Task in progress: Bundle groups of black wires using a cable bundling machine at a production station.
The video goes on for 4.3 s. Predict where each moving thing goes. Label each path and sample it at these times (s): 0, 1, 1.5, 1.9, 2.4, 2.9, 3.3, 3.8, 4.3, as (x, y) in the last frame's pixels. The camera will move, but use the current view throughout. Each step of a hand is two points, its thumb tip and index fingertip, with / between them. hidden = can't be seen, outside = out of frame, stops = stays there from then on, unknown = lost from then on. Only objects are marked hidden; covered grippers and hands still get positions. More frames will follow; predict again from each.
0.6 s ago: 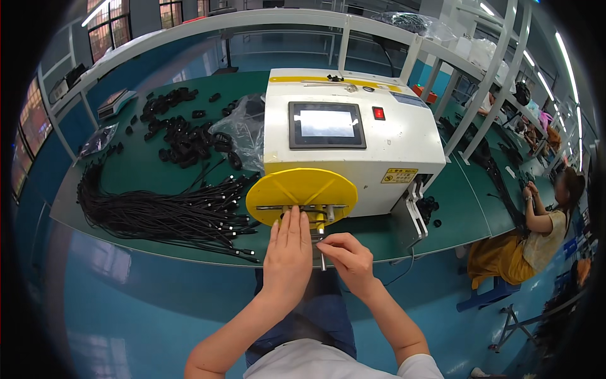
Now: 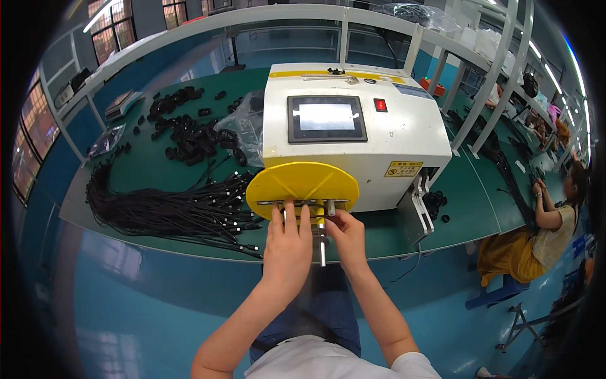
coiled black cable: (317, 232) (313, 236) (315, 264) (304, 290) (307, 296) (308, 290) (327, 293) (331, 292) (332, 292)
left hand: (298, 237)/(302, 208) (299, 248)/(302, 221) (301, 282)/(304, 256) (317, 308)/(314, 296) (321, 307)/(316, 298) (323, 300)/(317, 286) (334, 303)/(325, 296) (337, 297)/(331, 288) (339, 300)/(333, 291)
right hand: (325, 222)/(323, 212) (319, 241)/(316, 230) (322, 272)/(316, 262) (312, 303)/(312, 294) (318, 287)/(308, 272) (318, 294)/(311, 277) (454, 222)/(454, 218) (437, 192)/(439, 191) (446, 188)/(446, 187)

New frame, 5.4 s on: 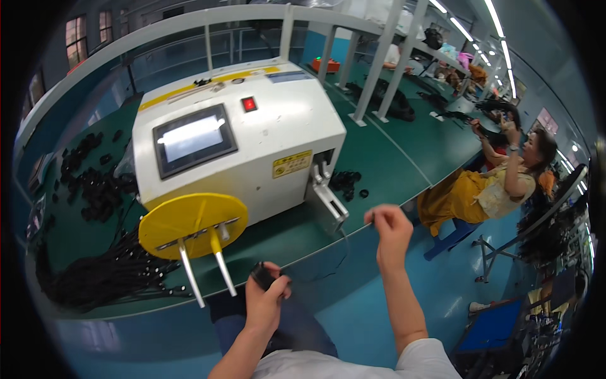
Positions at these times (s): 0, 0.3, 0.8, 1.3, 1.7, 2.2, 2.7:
coiled black cable: (262, 277) (264, 281) (270, 292) (265, 295) (261, 297) (263, 302) (260, 302)
left hand: (290, 276)/(279, 266) (288, 283)/(277, 272) (289, 301)/(280, 287) (268, 301)/(264, 288) (267, 306)/(258, 293) (271, 311)/(261, 288) (249, 298)/(258, 284)
right hand: (367, 216)/(366, 214) (379, 168)/(379, 164) (289, 288)/(285, 292) (266, 299)/(262, 296) (273, 298)/(270, 290) (269, 302)/(265, 299) (265, 313)/(261, 309)

